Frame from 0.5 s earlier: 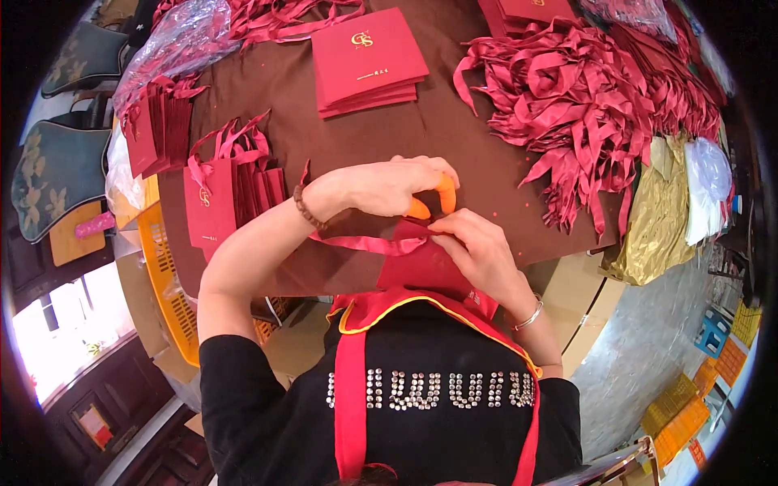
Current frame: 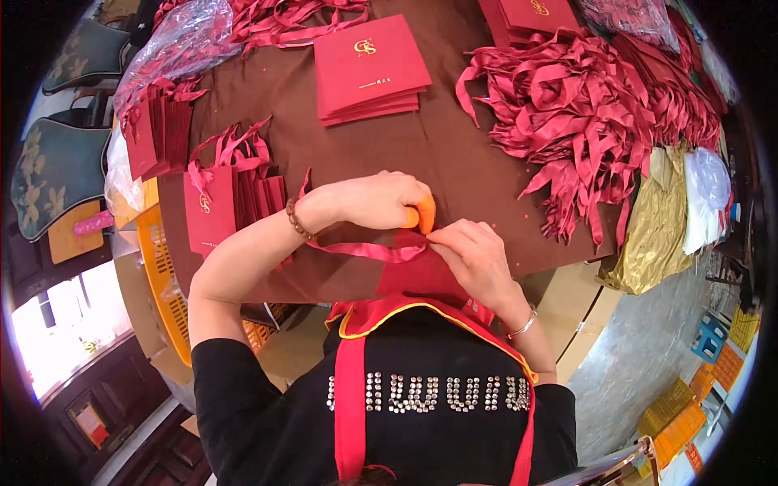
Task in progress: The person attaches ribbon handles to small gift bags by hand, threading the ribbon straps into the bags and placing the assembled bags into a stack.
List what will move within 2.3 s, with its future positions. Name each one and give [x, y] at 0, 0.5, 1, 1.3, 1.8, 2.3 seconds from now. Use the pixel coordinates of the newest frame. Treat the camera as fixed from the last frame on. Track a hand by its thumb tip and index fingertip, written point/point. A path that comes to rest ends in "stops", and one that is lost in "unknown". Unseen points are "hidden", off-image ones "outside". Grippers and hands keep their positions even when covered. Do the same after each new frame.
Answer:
red satin ribbon strap: [361, 250] [359, 253] [366, 251] [398, 231] [354, 209] [362, 209]
left hand: [415, 225]/[419, 226] [416, 245]/[424, 247] [432, 233]/[437, 231] [416, 172]/[420, 166] [337, 220]/[343, 198] [292, 265]/[315, 191]
right hand: [438, 246]/[435, 238] [435, 255]/[438, 245] [439, 258]/[442, 245] [440, 248]/[442, 233] [457, 225]/[456, 213] [470, 244]/[470, 226]

